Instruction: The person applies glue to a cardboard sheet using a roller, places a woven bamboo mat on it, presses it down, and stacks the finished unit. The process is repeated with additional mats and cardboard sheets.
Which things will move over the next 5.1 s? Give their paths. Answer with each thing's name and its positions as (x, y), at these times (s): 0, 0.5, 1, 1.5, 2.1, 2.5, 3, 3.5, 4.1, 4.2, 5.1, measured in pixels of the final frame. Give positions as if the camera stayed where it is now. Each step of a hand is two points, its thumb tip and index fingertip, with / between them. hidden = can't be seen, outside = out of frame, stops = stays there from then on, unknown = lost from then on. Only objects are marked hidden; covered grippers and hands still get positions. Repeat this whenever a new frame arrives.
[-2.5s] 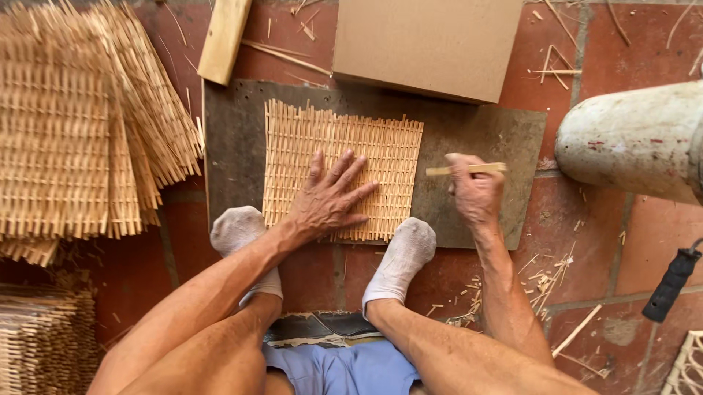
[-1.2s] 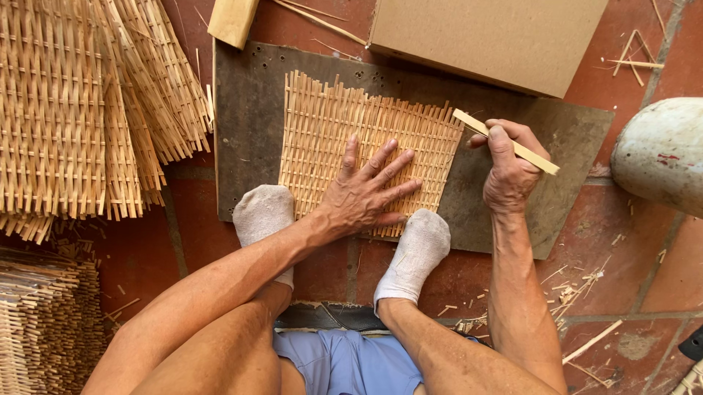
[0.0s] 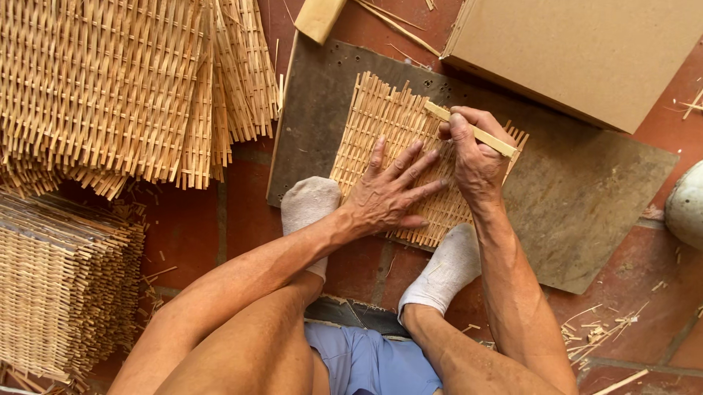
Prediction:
flat bamboo stick tool: (470, 129) (471, 126) (437, 115) (427, 110) (455, 121) (495, 122) (481, 138) (534, 162) (505, 158) (507, 158) (537, 237)
left hand: (427, 225)/(445, 179) (430, 224)/(448, 177) (427, 219)/(441, 169) (427, 219)/(438, 168) (426, 220)/(440, 171) (423, 225)/(439, 169) (421, 224)/(432, 164) (419, 229)/(434, 174) (426, 233)/(443, 176) (426, 233)/(443, 176) (429, 219)/(450, 174)
right hand: (455, 118)/(452, 111) (456, 116)/(452, 110) (428, 102)/(423, 95) (411, 99)/(407, 95) (441, 109)/(435, 106) (476, 108)/(469, 107) (471, 125)/(463, 125) (524, 143)/(517, 143) (491, 140)/(484, 143) (491, 141)/(484, 141) (527, 220)/(522, 213)

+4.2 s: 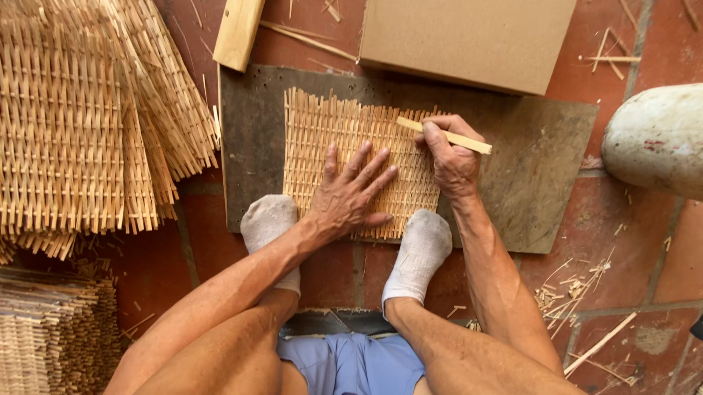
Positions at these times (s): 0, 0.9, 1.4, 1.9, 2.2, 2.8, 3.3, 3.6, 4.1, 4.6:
flat bamboo stick tool: (444, 135) (491, 203) (398, 122) (389, 113) (393, 109) (358, 103) (446, 218) (461, 250) (453, 246) (482, 241)
left hand: (392, 224)/(395, 166) (392, 210)/(402, 163) (388, 204)/(389, 159) (388, 204)/(389, 156) (389, 202)/(390, 154) (389, 200)/(386, 148) (375, 193)/(385, 151) (405, 205)/(422, 172) (403, 215)/(423, 178) (402, 214)/(423, 177)
right hand: (425, 123)/(420, 124) (478, 189)/(473, 184) (381, 118)/(376, 111) (369, 107)/(366, 104) (372, 100)/(367, 98) (338, 96)/(334, 96) (422, 212)/(419, 207) (439, 244)/(437, 238) (433, 238)/(431, 236) (452, 233)/(449, 231)

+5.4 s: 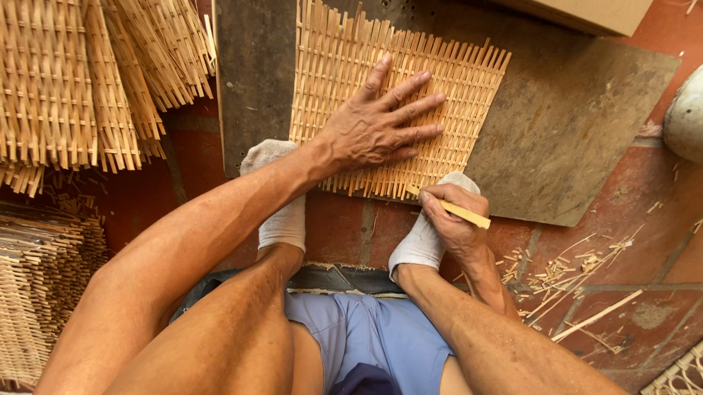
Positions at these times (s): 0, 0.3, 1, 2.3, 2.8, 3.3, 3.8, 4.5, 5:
flat bamboo stick tool: (448, 206) (433, 205) (434, 189) (376, 166) (370, 165) (362, 166) (371, 158) (468, 195) (492, 243)
left hand: (417, 163)/(445, 127) (400, 161)/(432, 111) (390, 153)/(420, 98) (390, 150)/(415, 93) (389, 155)/(417, 95) (387, 149)/(417, 92) (387, 151)/(417, 95) (373, 154)/(397, 103) (364, 199)/(378, 161)
right hand: (423, 195)/(424, 195) (411, 197)/(412, 196) (403, 180)/(404, 183) (354, 166)/(355, 169) (345, 163)/(349, 165) (328, 164)/(333, 166) (353, 153)/(354, 158) (441, 186)/(439, 198) (616, 280)/(640, 279)

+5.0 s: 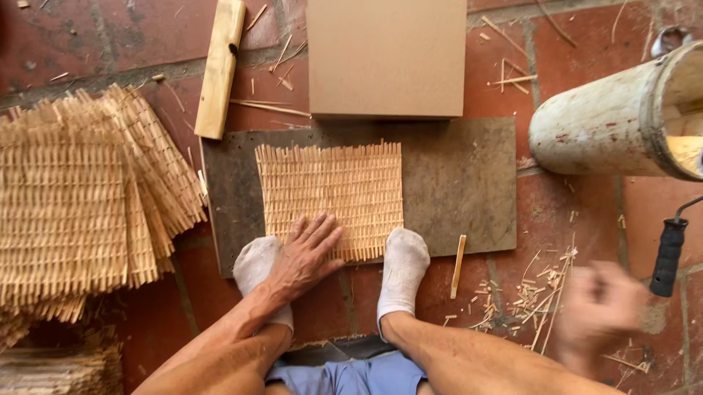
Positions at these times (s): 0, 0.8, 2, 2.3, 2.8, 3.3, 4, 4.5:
glue roller with black handle: (674, 227) outside outside outside (695, 180) outside (487, 49) (457, 18)
left hand: (338, 264)/(340, 230) (314, 259)/(317, 246) (326, 257)/(327, 240) (327, 258)/(328, 240) (324, 254)/(328, 239) (318, 259)/(320, 245) (319, 250)/(321, 238) (320, 252)/(322, 241)
right hand: (566, 275)/(583, 269) outside (690, 227)/outside (681, 233)/(697, 221) (696, 239)/(677, 224) outside (520, 64)/(521, 43) (507, 22)/(503, 9)

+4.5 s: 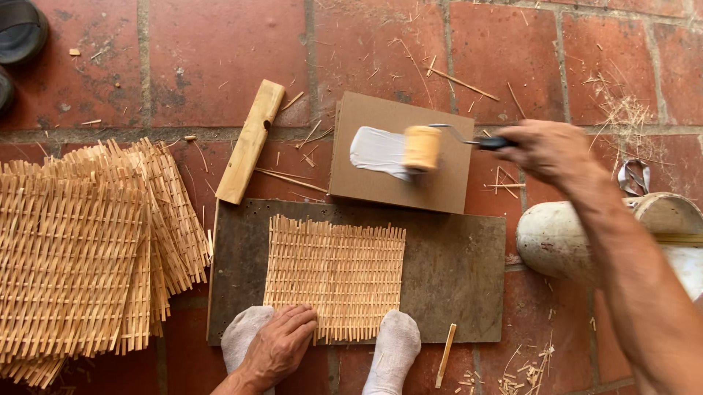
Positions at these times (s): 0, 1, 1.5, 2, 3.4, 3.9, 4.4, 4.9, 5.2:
glue roller with black handle: (459, 140) (494, 153) (441, 188) (381, 107) (404, 168) (475, 115) (489, 148) (467, 229) (469, 155)
right hand: (501, 155)/(498, 143) (526, 179)/(524, 167) (462, 217)/(461, 210) (394, 142)/(399, 143) (440, 175)/(438, 160) (505, 102)/(515, 97) (503, 182)/(505, 184) (460, 259)/(458, 266) (462, 195)/(459, 205)

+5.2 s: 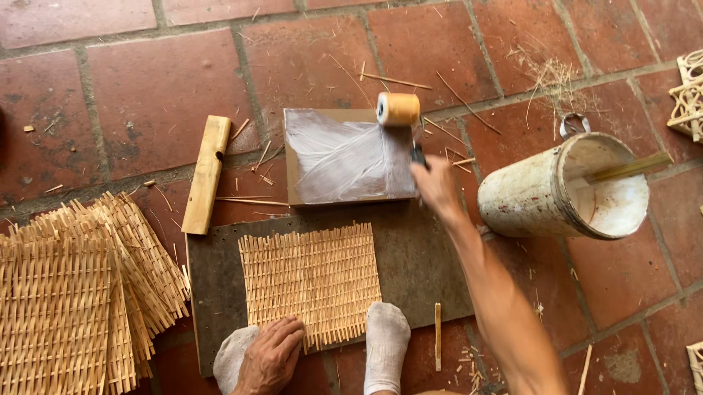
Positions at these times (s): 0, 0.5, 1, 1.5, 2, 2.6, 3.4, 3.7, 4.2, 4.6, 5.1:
glue roller with black handle: (411, 134) (387, 157) (370, 194) (332, 212) (323, 220) (347, 171) (306, 85) (419, 84) (315, 122) (454, 111) (371, 149)
right hand: (414, 171)/(414, 181) (390, 184)/(392, 189) (363, 221)/(367, 228) (327, 238)/(331, 242) (326, 252)/(330, 249) (382, 175)/(385, 166) (326, 84)/(352, 78) (437, 87)/(463, 78) (346, 116)/(364, 109) (470, 116)/(497, 109) (397, 151)/(420, 144)

